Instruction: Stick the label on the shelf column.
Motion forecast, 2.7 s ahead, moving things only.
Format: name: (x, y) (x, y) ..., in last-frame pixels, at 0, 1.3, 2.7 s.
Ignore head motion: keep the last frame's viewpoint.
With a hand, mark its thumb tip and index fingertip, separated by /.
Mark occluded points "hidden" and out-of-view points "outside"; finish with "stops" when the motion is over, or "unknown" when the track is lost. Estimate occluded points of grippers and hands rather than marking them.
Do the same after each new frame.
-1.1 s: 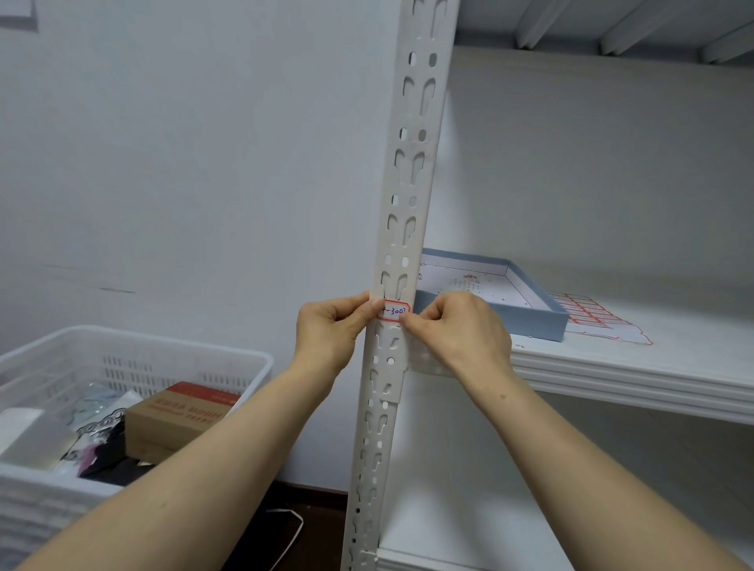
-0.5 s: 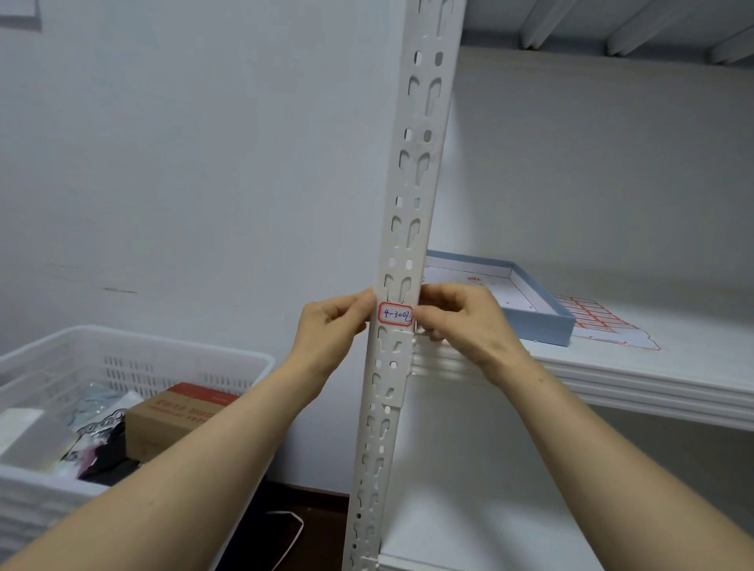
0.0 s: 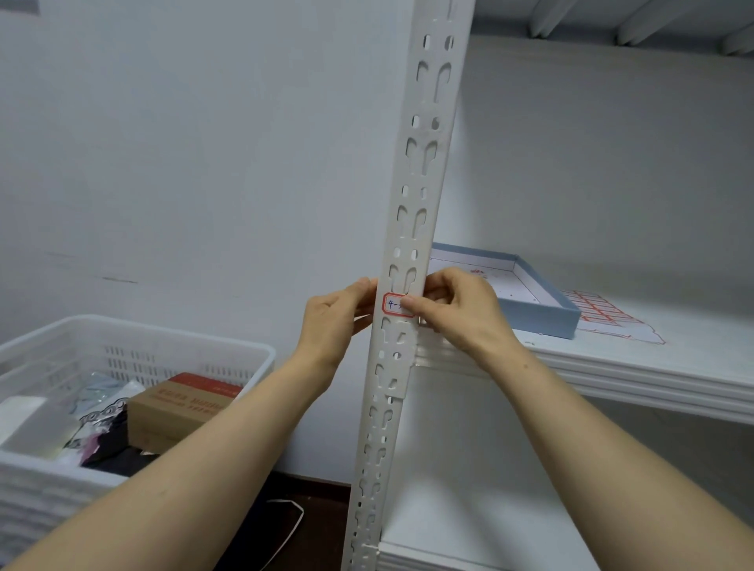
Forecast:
left hand: (368, 280)/(390, 287) (389, 307)/(389, 287) (393, 293)/(398, 281)
right hand: (398, 300)/(414, 292) (392, 311)/(410, 290) (408, 316)/(406, 289)

